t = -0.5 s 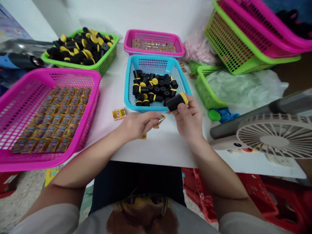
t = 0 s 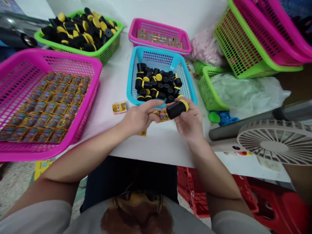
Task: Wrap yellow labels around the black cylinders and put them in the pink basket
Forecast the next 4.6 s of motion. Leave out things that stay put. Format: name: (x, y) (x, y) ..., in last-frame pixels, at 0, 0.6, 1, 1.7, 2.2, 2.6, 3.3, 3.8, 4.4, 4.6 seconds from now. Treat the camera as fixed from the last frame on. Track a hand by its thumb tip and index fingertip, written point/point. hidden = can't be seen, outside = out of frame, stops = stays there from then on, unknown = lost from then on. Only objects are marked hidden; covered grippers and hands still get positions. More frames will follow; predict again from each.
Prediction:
black cylinder with yellow cap: (176, 109) (170, 115) (164, 118) (155, 123) (155, 121) (156, 121) (161, 119) (162, 120) (156, 117) (153, 117)
yellow printed label: (161, 115) (162, 120) (160, 124) hidden hidden hidden hidden hidden hidden hidden
left hand: (158, 118)/(161, 102) (166, 125)/(161, 88) (166, 126)/(160, 87) (169, 137)/(175, 110) (169, 128)/(166, 98) (169, 128)/(161, 99) (164, 120)/(161, 95) (159, 118)/(163, 99) (161, 123)/(159, 95) (159, 121)/(158, 96)
right hand: (181, 113)/(178, 101) (171, 120)/(167, 107) (171, 119)/(166, 116) (150, 136)/(154, 123) (150, 132)/(154, 123) (153, 130)/(152, 120) (159, 124)/(159, 113) (159, 123)/(159, 117) (156, 131)/(155, 115) (149, 137)/(148, 116)

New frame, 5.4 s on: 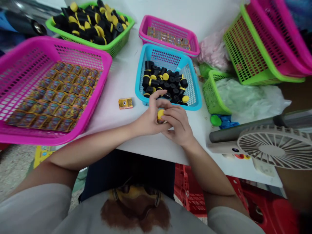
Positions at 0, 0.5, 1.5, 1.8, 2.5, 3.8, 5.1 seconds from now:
black cylinder with yellow cap: (161, 116) (96, 124) hidden hidden hidden hidden hidden
black cylinder with yellow cap: hidden hidden hidden (190, 100) (185, 100) (178, 109) (160, 116)
yellow printed label: hidden (143, 131) (143, 131) (144, 130) (173, 107) (170, 113) hidden
left hand: (171, 122)/(168, 95) (116, 135)/(99, 121) (106, 127)/(113, 119) (147, 146)/(149, 133) (175, 108)/(173, 106) (169, 116)/(165, 84) (172, 128)/(174, 104)
right hand: (160, 126)/(159, 118) (163, 127)/(169, 127) (181, 96)/(184, 91) (185, 96)/(186, 89) (182, 103)/(184, 94) (179, 114)/(179, 101) (158, 123)/(158, 115)

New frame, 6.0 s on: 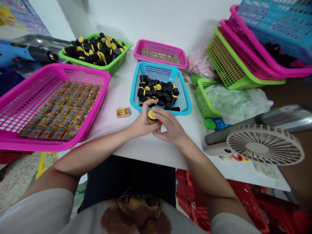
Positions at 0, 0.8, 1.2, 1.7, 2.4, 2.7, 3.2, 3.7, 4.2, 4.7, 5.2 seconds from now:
black cylinder with yellow cap: (152, 116) (158, 119) (152, 119) (149, 125) (152, 123) (155, 123) (155, 123) (154, 120) (155, 121) (155, 121) (156, 118)
left hand: (162, 123)/(157, 104) (158, 122)/(158, 104) (160, 123)/(157, 100) (163, 135)/(167, 109) (165, 126)/(156, 106) (165, 131)/(164, 103) (165, 129)/(160, 103) (162, 127)/(156, 99) (162, 126)/(159, 103) (161, 124)/(158, 103) (158, 123)/(162, 106)
right hand: (153, 129)/(152, 114) (156, 121)/(158, 114) (147, 133)/(149, 116) (150, 135)/(147, 124) (151, 128)/(148, 125) (152, 133)/(159, 122) (152, 135)/(153, 122) (159, 119)/(155, 120) (163, 118)/(159, 123) (159, 119)/(154, 120) (161, 119)/(158, 123)

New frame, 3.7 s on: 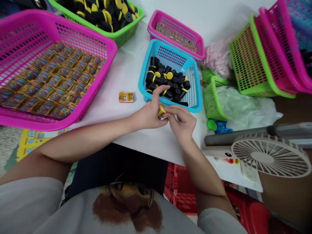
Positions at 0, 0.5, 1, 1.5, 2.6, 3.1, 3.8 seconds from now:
black cylinder with yellow cap: (162, 111) (163, 113) (162, 113) (164, 110) (165, 110) (169, 117) (163, 120)
yellow printed label: (161, 112) (162, 115) (162, 114) (164, 112) (163, 112) (169, 119) (161, 123)
left hand: (168, 120)/(170, 88) (168, 120)/(173, 94) (167, 118)/(171, 93) (164, 116)/(173, 98) (173, 119)/(173, 86) (169, 119)/(178, 92) (176, 136)/(180, 99)
right hand: (167, 111)/(164, 112) (172, 112)/(168, 116) (167, 111)/(161, 112) (170, 112)/(166, 116) (188, 118)/(180, 105) (164, 126)/(173, 112) (159, 130)/(166, 121)

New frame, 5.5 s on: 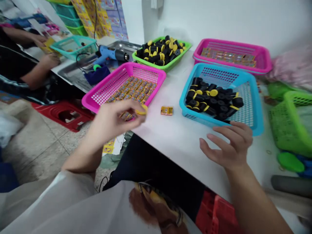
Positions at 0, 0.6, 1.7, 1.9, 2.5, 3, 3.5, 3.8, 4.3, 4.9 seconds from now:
black cylinder with yellow cap: hidden hidden (239, 111) (239, 117) (242, 118) (251, 117) (237, 123) (253, 125) (233, 122) (220, 124)
yellow printed label: hidden hidden (168, 109) (168, 109) (180, 134) (217, 131) (220, 130) (218, 130) (220, 125) (210, 125)
left hand: (145, 119)/(143, 116) (126, 104)/(127, 98) (164, 116)/(164, 118) (165, 114)/(167, 114) (170, 136)/(179, 137) (225, 139)/(218, 132) (212, 131)/(221, 115) (210, 129)/(221, 112) (218, 129)/(218, 103) (213, 132)/(219, 110)
right hand: (200, 137)/(202, 139) (238, 120)/(230, 118) (232, 112)/(252, 94) (231, 117)/(252, 104) (231, 118)/(257, 106) (239, 119)/(246, 117) (252, 122)/(248, 126) (267, 126)/(259, 129) (235, 125)/(240, 130) (223, 129)/(224, 120)

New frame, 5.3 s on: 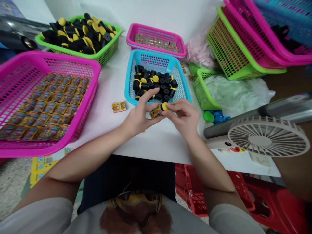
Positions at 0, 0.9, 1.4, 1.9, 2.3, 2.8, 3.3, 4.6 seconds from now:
black cylinder with yellow cap: (161, 109) (151, 114) (152, 118) (129, 134) hidden hidden hidden hidden
yellow printed label: (156, 112) (150, 117) (140, 126) (127, 138) hidden hidden hidden hidden
yellow printed label: (143, 131) (143, 131) (143, 131) (143, 131) (143, 131) (143, 131) (140, 128) (163, 106)
left hand: (164, 117)/(155, 90) (162, 119)/(154, 100) (164, 126)/(160, 101) (136, 140)/(131, 132) (45, 129)/(45, 125) (54, 126)/(61, 128) (139, 138)/(141, 129) (167, 111)/(155, 119)
right hand: (161, 113)/(166, 109) (151, 121)/(149, 109) (150, 127)/(149, 120) (147, 132)/(147, 135) (159, 113)/(155, 111) (174, 95)/(169, 95) (164, 106)/(161, 103) (181, 97)/(190, 94)

